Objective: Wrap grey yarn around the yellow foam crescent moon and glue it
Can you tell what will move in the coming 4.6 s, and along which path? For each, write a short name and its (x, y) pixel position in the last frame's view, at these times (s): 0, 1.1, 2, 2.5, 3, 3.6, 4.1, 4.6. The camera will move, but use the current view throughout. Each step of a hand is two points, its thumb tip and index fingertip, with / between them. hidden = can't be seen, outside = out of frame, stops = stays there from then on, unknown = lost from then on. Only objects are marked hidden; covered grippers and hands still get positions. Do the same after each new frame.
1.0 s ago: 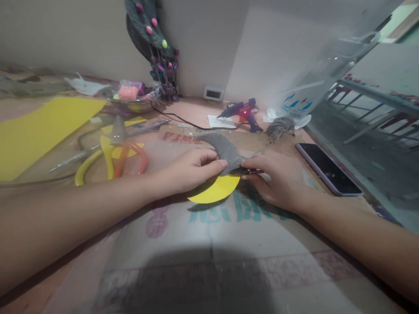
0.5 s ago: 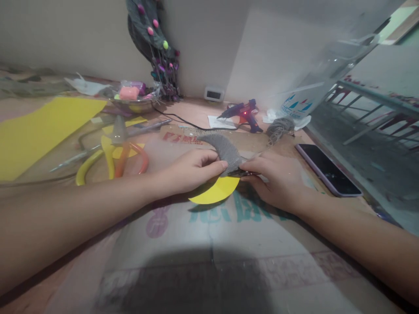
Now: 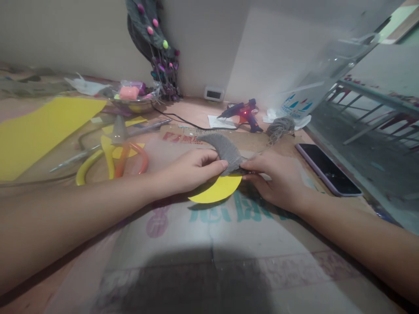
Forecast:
yellow foam crescent partly wrapped in grey yarn: (230, 170) (231, 162) (228, 166) (230, 164) (227, 153) (233, 141) (223, 150) (221, 147)
small scissors: (250, 171) (254, 168) (252, 172) (259, 131) (242, 101) stops
grey yarn strand: hidden (247, 154) (247, 154) (247, 154) (246, 146) (245, 138) (237, 153) (230, 160)
left hand: (228, 164)/(213, 178) (228, 162)/(215, 175) (225, 152)/(213, 169) (225, 153)/(212, 171) (221, 142)/(209, 164) (223, 138)/(218, 152) (224, 141)/(208, 156) (219, 141)/(205, 154)
right hand: (243, 173)/(240, 170) (240, 168)/(243, 178) (238, 172)/(242, 180) (261, 143)/(255, 128) (235, 114)/(226, 111) (242, 144)/(246, 146) (232, 154)/(238, 158) (230, 166)/(231, 173)

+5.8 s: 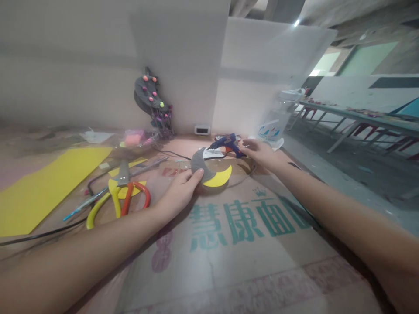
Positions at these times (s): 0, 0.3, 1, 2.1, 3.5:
blue hot glue gun: (227, 141) (226, 141) (253, 145) (243, 183) (244, 183)
left hand: (206, 169)/(202, 187) (209, 172)/(204, 184) (206, 171)/(206, 182) (203, 170)/(200, 173) (202, 170)/(200, 173)
right hand: (240, 148)/(239, 143) (223, 151)/(225, 145) (244, 153)/(244, 154) (234, 189)/(236, 187) (234, 187)/(235, 186)

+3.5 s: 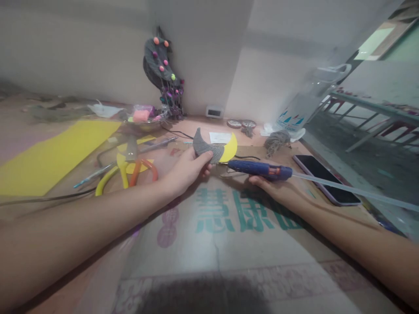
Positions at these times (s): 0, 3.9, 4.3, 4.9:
blue hot glue gun: (262, 171) (268, 160) stops
right hand: (247, 174)/(248, 174) (254, 165)/(260, 171) (255, 164)/(259, 170) (256, 166)/(256, 173)

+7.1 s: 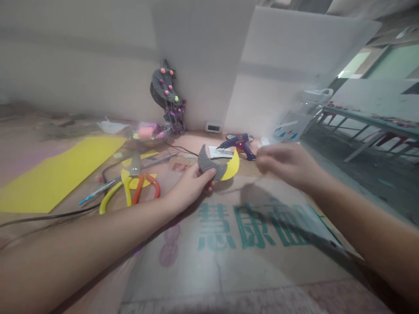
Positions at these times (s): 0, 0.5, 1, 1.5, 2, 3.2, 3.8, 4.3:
yellow foam crescent partly wrapped in grey yarn: (220, 172) (220, 171) (220, 172) (218, 169) (225, 175) (228, 179) (224, 184) (225, 189)
grey yarn strand: hidden hidden hidden (218, 189) (235, 176) (238, 177) stops
left hand: (218, 171)/(215, 172) (218, 171)/(214, 173) (217, 170)/(215, 172) (215, 168)/(213, 172) (225, 180)/(222, 170) (230, 193)/(222, 176) (211, 174)/(216, 173) (215, 179)/(218, 178)

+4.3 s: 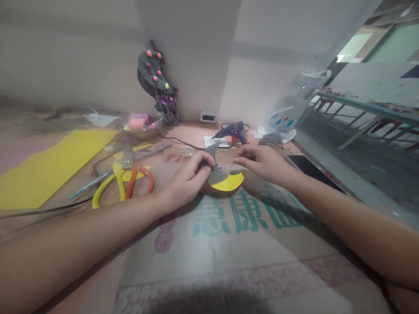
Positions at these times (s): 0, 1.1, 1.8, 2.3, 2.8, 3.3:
yellow foam crescent partly wrapped in grey yarn: (220, 177) (218, 158) (220, 162) stops
grey yarn strand: (232, 167) (225, 169) (225, 173) stops
left hand: (210, 167)/(212, 167) (205, 157)/(207, 153) (216, 172)/(215, 158) (212, 172)/(214, 158) (211, 158)/(209, 142) (212, 153)/(211, 159)
right hand: (235, 159)/(238, 163) (230, 160)/(232, 171) (229, 164)/(232, 172) (228, 164)/(233, 173) (230, 165)/(237, 176) (229, 171)/(229, 176)

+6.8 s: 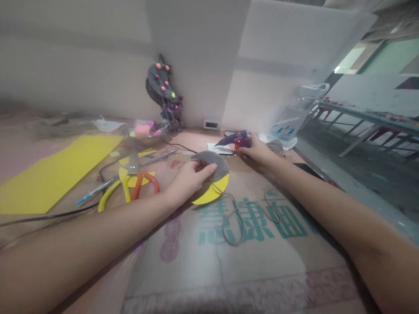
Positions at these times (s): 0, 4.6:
blue hot glue gun: (237, 140) (260, 175)
right hand: (237, 151)/(239, 145) (256, 178)/(251, 170)

